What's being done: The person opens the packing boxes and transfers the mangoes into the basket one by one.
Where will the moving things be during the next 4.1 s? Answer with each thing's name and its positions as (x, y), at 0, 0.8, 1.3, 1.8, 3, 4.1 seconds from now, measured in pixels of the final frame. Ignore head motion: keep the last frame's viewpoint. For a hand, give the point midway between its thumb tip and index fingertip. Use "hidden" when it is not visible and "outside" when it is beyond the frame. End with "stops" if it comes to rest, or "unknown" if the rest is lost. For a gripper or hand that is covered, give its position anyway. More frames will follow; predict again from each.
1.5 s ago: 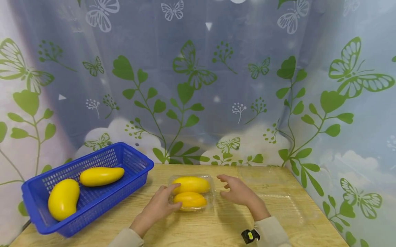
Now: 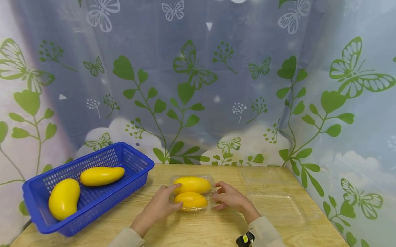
left hand: (184, 191) (184, 192) (182, 193) (177, 189) (174, 179) (177, 186)

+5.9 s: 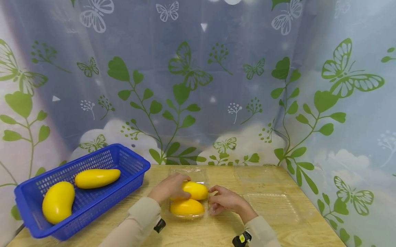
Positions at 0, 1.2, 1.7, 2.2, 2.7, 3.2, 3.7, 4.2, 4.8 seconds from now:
large yellow mango: (189, 191) (188, 189) (186, 186) (182, 184) (174, 183) (165, 181) (155, 178) (141, 175) (128, 170)
left hand: (191, 185) (191, 182) (189, 180) (185, 178) (177, 178) (170, 176) (160, 172) (148, 168) (135, 163)

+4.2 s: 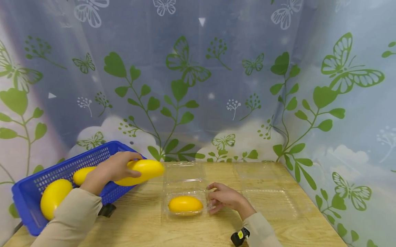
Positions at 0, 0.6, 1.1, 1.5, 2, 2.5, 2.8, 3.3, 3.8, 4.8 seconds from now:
large yellow mango: (139, 172) (126, 168) (116, 166) (108, 165) (100, 167) (101, 170) (103, 170) (106, 172) (108, 173) (112, 174)
left hand: (146, 166) (134, 161) (123, 158) (117, 158) (108, 160) (110, 163) (112, 163) (115, 164) (117, 166) (120, 168)

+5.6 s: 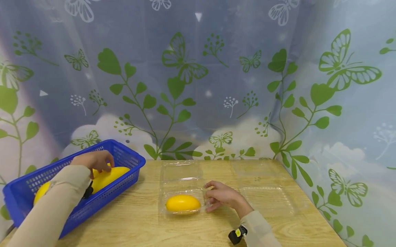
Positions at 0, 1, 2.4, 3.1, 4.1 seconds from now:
left hand: (117, 167) (123, 165) (146, 162) (165, 176) (181, 182)

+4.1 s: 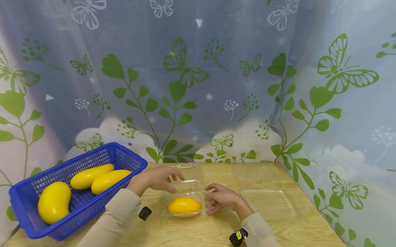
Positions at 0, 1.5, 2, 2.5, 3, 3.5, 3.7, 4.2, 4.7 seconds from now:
left hand: (182, 184) (192, 195) (193, 198) stops

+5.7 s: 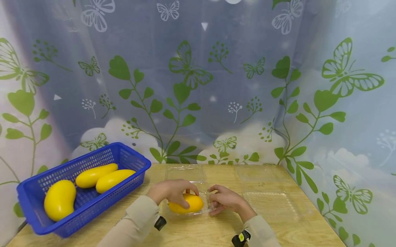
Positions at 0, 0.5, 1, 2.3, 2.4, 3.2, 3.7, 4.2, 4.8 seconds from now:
small orange-yellow mango: (186, 204) (184, 201) (182, 199) (176, 194) (176, 194) (171, 190) (167, 187) (163, 186) (156, 185)
left hand: (194, 198) (192, 196) (190, 195) (185, 189) (184, 188) (180, 184) (176, 182) (172, 180) (166, 179)

